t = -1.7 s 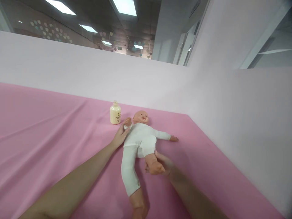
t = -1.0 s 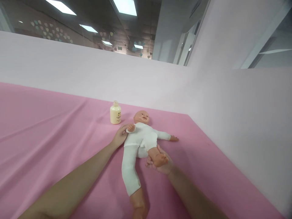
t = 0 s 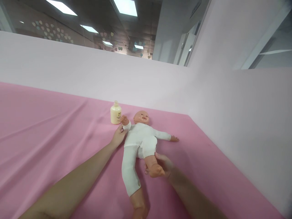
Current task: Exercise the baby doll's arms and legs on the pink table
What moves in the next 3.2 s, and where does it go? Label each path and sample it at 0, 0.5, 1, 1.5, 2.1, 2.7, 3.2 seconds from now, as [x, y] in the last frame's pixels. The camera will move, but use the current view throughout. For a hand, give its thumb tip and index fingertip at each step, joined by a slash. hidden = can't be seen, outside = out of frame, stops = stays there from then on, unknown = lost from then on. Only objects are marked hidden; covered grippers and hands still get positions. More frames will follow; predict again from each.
left hand: [128, 129]/[129, 125] [130, 131]/[134, 127] [130, 132]/[134, 127] [129, 129]/[130, 125] [129, 130]/[131, 126] [128, 132]/[134, 127] [128, 132]/[134, 127]

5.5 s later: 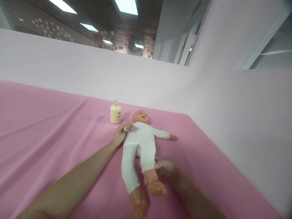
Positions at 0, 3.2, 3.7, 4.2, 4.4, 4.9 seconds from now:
left hand: [128, 128]/[130, 124] [126, 125]/[127, 123] [130, 130]/[135, 127] [127, 127]/[129, 124] [125, 126]/[127, 126] [126, 133]/[124, 129]

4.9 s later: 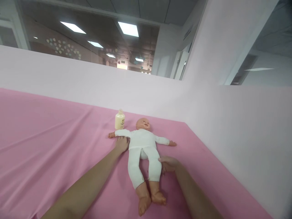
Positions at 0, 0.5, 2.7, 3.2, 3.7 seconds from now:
left hand: [129, 139]/[127, 135] [137, 164]/[140, 152] [131, 164]/[134, 175] [133, 144]/[136, 155] [134, 150]/[134, 166]
right hand: [155, 161]/[151, 163] [151, 167]/[149, 163] [159, 136]/[161, 131] [151, 140]/[149, 136] [152, 140]/[152, 135]

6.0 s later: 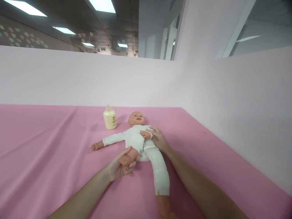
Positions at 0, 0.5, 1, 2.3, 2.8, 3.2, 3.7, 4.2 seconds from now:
right hand: [150, 135]/[146, 131] [150, 135]/[146, 131] [159, 128]/[161, 124] [150, 135]/[147, 129] [160, 129]/[159, 127] [159, 128]/[159, 126] [151, 133]/[150, 127] [160, 129]/[159, 126]

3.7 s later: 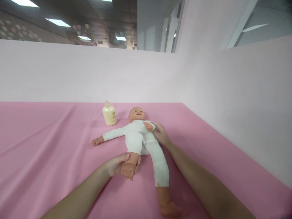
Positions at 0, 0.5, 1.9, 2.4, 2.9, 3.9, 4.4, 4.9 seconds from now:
left hand: [129, 154]/[135, 165] [131, 190]/[138, 191] [126, 165]/[136, 187] unknown
right hand: [152, 128]/[151, 122] [160, 124]/[160, 122] [160, 124]/[160, 120] [152, 129]/[149, 124] [158, 125]/[158, 122] [150, 131]/[147, 125] stops

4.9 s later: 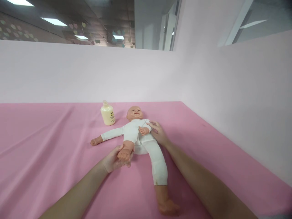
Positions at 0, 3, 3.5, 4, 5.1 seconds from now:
right hand: [149, 130]/[146, 124] [153, 124]/[152, 121] [159, 123]/[157, 122] stops

